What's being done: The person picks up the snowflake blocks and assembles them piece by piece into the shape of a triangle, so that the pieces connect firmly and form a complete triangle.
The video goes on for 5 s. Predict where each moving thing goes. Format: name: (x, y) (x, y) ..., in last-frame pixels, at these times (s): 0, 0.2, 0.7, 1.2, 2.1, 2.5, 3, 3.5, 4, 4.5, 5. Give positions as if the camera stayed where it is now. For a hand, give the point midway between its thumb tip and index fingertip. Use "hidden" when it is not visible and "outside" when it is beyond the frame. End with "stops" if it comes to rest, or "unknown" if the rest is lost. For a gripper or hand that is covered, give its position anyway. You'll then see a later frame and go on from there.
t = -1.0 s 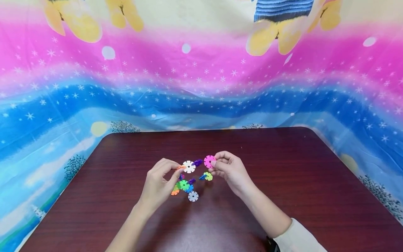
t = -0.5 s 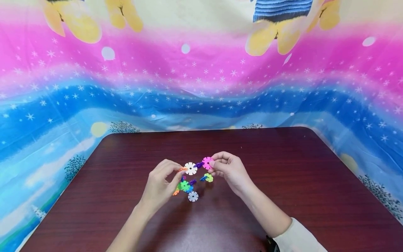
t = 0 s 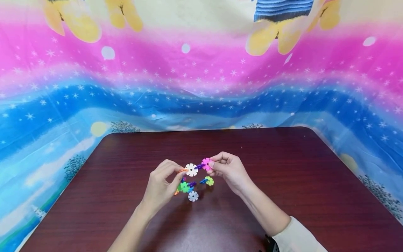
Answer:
multicolored snowflake block assembly: (187, 183) (188, 182) (191, 184) (191, 185) (160, 185) (147, 181) (143, 183) (146, 184) (155, 184) (174, 188) (180, 193)
pink snowflake block: (207, 165) (208, 162) (203, 165) (200, 168) (162, 162) (143, 158) (139, 158) (142, 159) (154, 160) (180, 165) (189, 171)
white snowflake block: (193, 196) (193, 196) (193, 196) (193, 196) (193, 196) (193, 196) (192, 196) (194, 196) (196, 186) (201, 167) (200, 166)
left hand: (189, 173) (188, 171) (197, 168) (197, 171) (158, 168) (139, 163) (134, 165) (138, 165) (149, 165) (177, 171) (186, 177)
right hand: (212, 163) (213, 161) (208, 163) (204, 166) (199, 175) (195, 188) (195, 197) (196, 198) (201, 184) (207, 167) (207, 166)

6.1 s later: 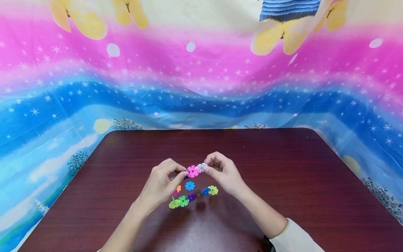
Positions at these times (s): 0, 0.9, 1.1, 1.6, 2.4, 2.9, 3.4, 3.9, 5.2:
multicolored snowflake block assembly: (183, 194) (183, 195) (182, 194) (165, 188) (149, 184) (151, 184) (155, 183) (163, 187) (175, 188)
pink snowflake block: (193, 172) (193, 172) (190, 171) (170, 163) (148, 157) (151, 157) (155, 157) (167, 162) (183, 169)
white snowflake block: (202, 168) (203, 169) (200, 167) (179, 157) (155, 150) (158, 149) (162, 150) (175, 156) (193, 165)
blue snowflake block: (190, 185) (190, 185) (190, 185) (190, 185) (189, 186) (190, 185) (196, 182) (202, 168) (202, 161)
left hand: (189, 176) (190, 177) (187, 176) (166, 168) (144, 162) (147, 162) (152, 163) (164, 168) (180, 175)
right hand: (206, 167) (206, 168) (206, 167) (204, 166) (192, 185) (194, 187) (201, 181) (208, 169) (205, 159)

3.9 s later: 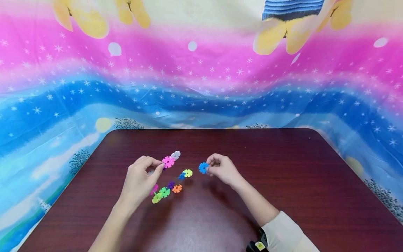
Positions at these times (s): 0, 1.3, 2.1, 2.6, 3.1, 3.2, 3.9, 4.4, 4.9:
multicolored snowflake block assembly: (164, 187) (176, 188) (176, 186) (179, 188) (180, 190) (179, 191) (177, 195) (153, 193) (139, 196)
pink snowflake block: (168, 162) (184, 169) (183, 169) (186, 168) (184, 172) (181, 172) (176, 171) (146, 167) (127, 170)
white snowflake block: (176, 155) (194, 165) (192, 166) (194, 164) (191, 167) (190, 167) (186, 167) (157, 163) (140, 166)
blue snowflake block: (203, 168) (203, 161) (200, 163) (202, 160) (200, 163) (198, 164) (193, 165) (164, 158) (146, 160)
left hand: (165, 167) (180, 175) (180, 174) (182, 174) (188, 169) (191, 169) (189, 171) (160, 165) (142, 167)
right hand: (209, 169) (206, 159) (203, 162) (206, 158) (203, 161) (202, 161) (198, 161) (197, 168) (184, 180)

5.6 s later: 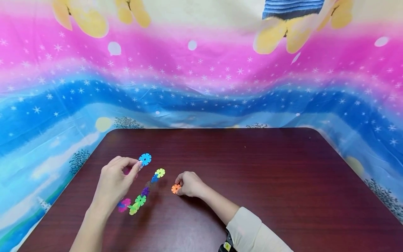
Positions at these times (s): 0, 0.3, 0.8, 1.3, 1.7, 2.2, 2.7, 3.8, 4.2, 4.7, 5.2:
multicolored snowflake block assembly: (139, 195) (141, 195) (147, 194) (168, 196) (175, 197) (175, 198) (176, 196) (178, 188) (180, 181) stops
pink snowflake block: (127, 169) (130, 170) (139, 169) (163, 174) (171, 175) (173, 175) (172, 173) (172, 175) (171, 170) (172, 170) (174, 170)
white snowflake block: (140, 165) (143, 166) (151, 165) (176, 170) hidden hidden hidden (179, 164) (176, 160) (178, 160) (180, 161)
blue snowflake block: (145, 159) (148, 159) (156, 159) (181, 165) (190, 168) (192, 169) (191, 169) (183, 157) (179, 150) (181, 151) (183, 152)
orange snowflake block: (176, 189) (178, 188) (186, 178) (198, 163) (202, 163) (202, 165) (201, 166) (190, 149) (185, 141) (187, 142) (189, 143)
left hand: (142, 166) (145, 166) (154, 166) (178, 172) (187, 175) (189, 176) (189, 174) (180, 162) (177, 156) (179, 156) (181, 156)
right hand: (178, 191) (181, 189) (191, 177) (203, 162) (206, 160) (205, 163) (204, 164) (217, 174) (208, 171) (200, 168) (195, 166)

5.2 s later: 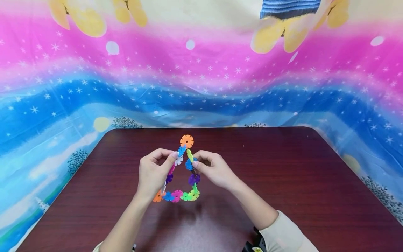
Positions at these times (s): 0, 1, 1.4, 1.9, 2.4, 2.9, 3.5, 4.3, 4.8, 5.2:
multicolored snowflake block assembly: (179, 179) (184, 177) (183, 177) (182, 178) (182, 178) (181, 178) (183, 178) (184, 178) (183, 177) (192, 172)
pink snowflake block: (173, 169) (175, 171) (173, 170) (172, 172) (174, 171) (173, 172) (174, 172) (174, 171) (172, 171) (182, 165)
white snowflake block: (178, 160) (181, 162) (178, 160) (179, 163) (181, 162) (180, 164) (181, 163) (181, 162) (179, 162) (188, 156)
blue snowflake block: (182, 150) (185, 153) (184, 153) (184, 156) (186, 155) (185, 156) (185, 156) (186, 155) (184, 154) (194, 150)
orange snowflake block: (187, 141) (190, 145) (190, 145) (190, 146) (191, 143) (189, 145) (190, 146) (191, 146) (190, 145) (199, 142)
left hand: (179, 155) (183, 157) (182, 143) (192, 142) (192, 140) (190, 142) (191, 142) (192, 142) (187, 141) (183, 149)
right hand: (193, 165) (196, 163) (196, 162) (195, 163) (195, 162) (195, 163) (195, 163) (196, 163) (196, 162) (206, 159)

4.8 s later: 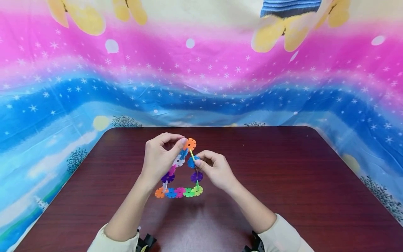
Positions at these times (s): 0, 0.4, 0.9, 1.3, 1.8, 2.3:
multicolored snowflake block assembly: (183, 176) (191, 172) (203, 173) (208, 175) (212, 181) (213, 183)
pink snowflake block: (172, 170) (182, 165) (193, 163) (199, 166) (203, 173) (203, 175)
white snowflake block: (179, 161) (188, 156) (198, 155) (203, 159) (206, 165) (206, 168)
blue snowflake block: (184, 153) (194, 149) (203, 148) (206, 152) (208, 159) (208, 164)
orange snowflake block: (190, 144) (199, 141) (207, 140) (210, 145) (211, 153) (210, 159)
left hand: (187, 140) (183, 149) (196, 157) (201, 161) (204, 169) (204, 172)
right hand: (195, 162) (205, 158) (214, 158) (219, 160) (221, 165) (221, 168)

